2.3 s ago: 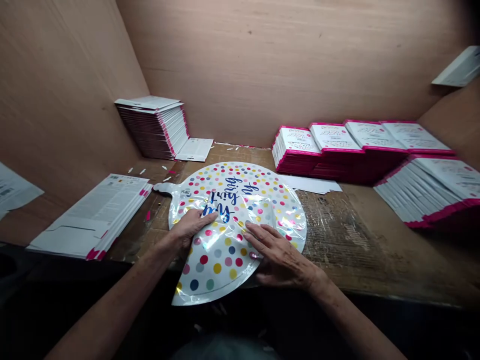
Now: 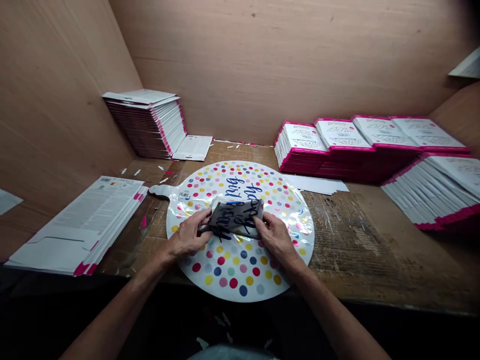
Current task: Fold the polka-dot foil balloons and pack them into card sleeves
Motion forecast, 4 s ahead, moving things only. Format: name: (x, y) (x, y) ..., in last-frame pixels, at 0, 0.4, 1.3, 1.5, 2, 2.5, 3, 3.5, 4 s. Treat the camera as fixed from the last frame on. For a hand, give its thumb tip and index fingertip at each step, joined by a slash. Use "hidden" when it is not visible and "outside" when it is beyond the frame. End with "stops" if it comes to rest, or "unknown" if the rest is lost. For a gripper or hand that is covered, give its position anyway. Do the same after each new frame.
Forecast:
polka-dot foil balloon: (235, 218) (227, 219) (234, 250) (241, 260) (250, 255) (253, 249) (234, 264) (227, 255) (233, 245)
white card sleeve with pink edges: (79, 222) (79, 222) (79, 222) (79, 222) (93, 219) (142, 220) (187, 221) (185, 213) hidden
right hand: (256, 218)/(257, 229) (240, 210)/(249, 224) (229, 233)/(229, 221) (233, 236)/(242, 242) (246, 235)/(250, 239) (251, 231)/(253, 236) (226, 242)/(233, 239) (215, 230)/(226, 225) (237, 213)/(238, 218)

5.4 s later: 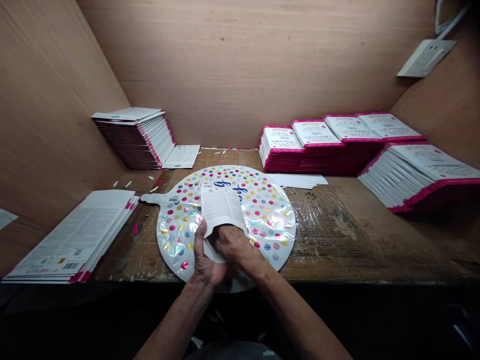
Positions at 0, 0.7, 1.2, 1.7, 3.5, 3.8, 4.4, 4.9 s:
white card sleeve with pink edges: (222, 215) (243, 228) (241, 238) (245, 236) (219, 208) (188, 183) (184, 156) (184, 156)
polka-dot foil balloon: (236, 215) (236, 215) (236, 215) (236, 215) (236, 215) (236, 215) (236, 215) (219, 218)
left hand: (207, 223)/(223, 213) (247, 240)/(251, 228) (240, 244)/(247, 233) (244, 247)/(247, 231) (208, 231)/(210, 236) (180, 193)/(182, 196) (171, 238)/(168, 223) (185, 263)/(177, 242)
right hand: (217, 237)/(208, 229) (257, 262)/(252, 260) (244, 266)/(246, 261) (260, 298)/(274, 293) (215, 238)/(219, 240) (203, 247)/(202, 251) (165, 244)/(183, 248) unknown

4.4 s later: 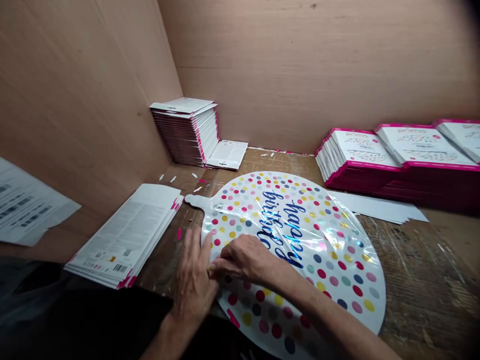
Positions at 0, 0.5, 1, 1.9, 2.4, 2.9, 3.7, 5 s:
polka-dot foil balloon: (287, 245) (291, 250) (296, 254) (291, 254) (307, 256) (362, 261) (314, 202) (316, 219)
left hand: (216, 254)/(212, 233) (229, 289)/(223, 261) (238, 300)/(229, 268) (284, 290)/(272, 275) (289, 320)/(278, 334) (392, 233)/(401, 248) (275, 216)/(270, 224) (306, 224)/(286, 217)

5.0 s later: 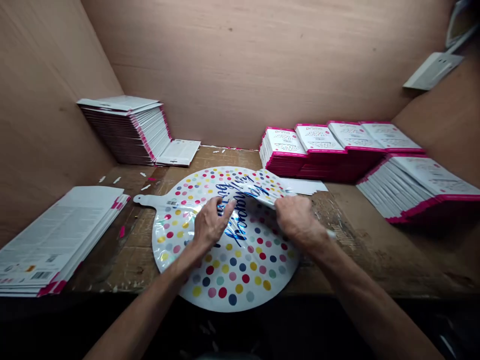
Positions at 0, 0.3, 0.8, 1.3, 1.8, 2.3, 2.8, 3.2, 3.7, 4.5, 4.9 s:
polka-dot foil balloon: (251, 200) (230, 227) (220, 224) (229, 212) (219, 239) (225, 221) (224, 232) (225, 251) (228, 254) (227, 257) (231, 263)
white card sleeve with pink edges: (60, 237) (60, 237) (60, 237) (60, 237) (60, 237) (60, 237) (60, 237) (60, 237) (54, 235) (188, 221) (193, 214)
left hand: (237, 203)/(228, 202) (224, 230)/(218, 231) (196, 241)/(200, 231) (195, 218)/(194, 224) (191, 241)/(213, 232) (206, 216)/(200, 212) (208, 213)/(197, 206) (162, 220)/(159, 217) (84, 230)/(77, 241) (198, 251)/(194, 242) (192, 245)/(195, 249)
right hand: (270, 215)/(271, 211) (246, 282)/(237, 237) (234, 218)/(235, 223) (206, 225)/(204, 219) (237, 260)/(222, 256) unknown

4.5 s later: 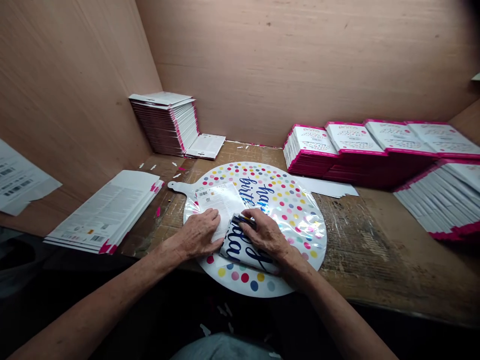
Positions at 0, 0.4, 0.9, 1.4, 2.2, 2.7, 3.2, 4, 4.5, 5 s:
polka-dot foil balloon: (249, 246) (253, 252) (250, 250) (251, 236) (244, 243) hidden hidden hidden hidden hidden
white card sleeve with pink edges: (216, 208) (220, 203) (227, 202) (233, 199) (244, 194) (247, 215) (261, 223) (271, 238) (275, 239) (285, 230)
left hand: (222, 237)/(219, 229) (218, 231)/(219, 235) (218, 227)/(222, 231) unknown
right hand: (245, 224)/(243, 218) (247, 232)/(246, 210) (247, 217)/(254, 227) (262, 209)/(261, 214) (247, 251)/(238, 232) (246, 278)/(232, 258) (276, 252)/(271, 249) (294, 311)/(306, 306) (290, 296)/(284, 278) (299, 259)/(296, 260)

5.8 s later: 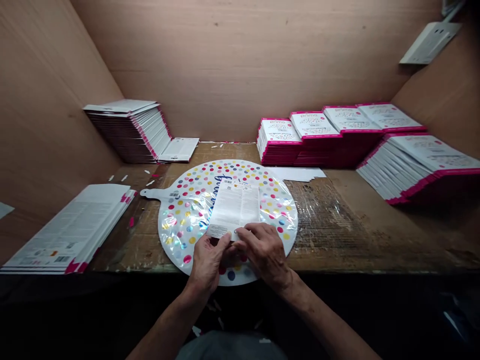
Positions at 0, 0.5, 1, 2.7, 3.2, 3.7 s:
white card sleeve with pink edges: (236, 208) (193, 177) (176, 149) stops
left hand: (235, 232)/(231, 228) (180, 188)/(182, 193) (168, 180)/(166, 184) (160, 220)/(161, 226) (151, 201)/(156, 199) (156, 196)/(157, 200)
right hand: (237, 243)/(240, 233) (200, 235)/(201, 239) (185, 217)/(190, 226) (147, 202)/(151, 201) unknown

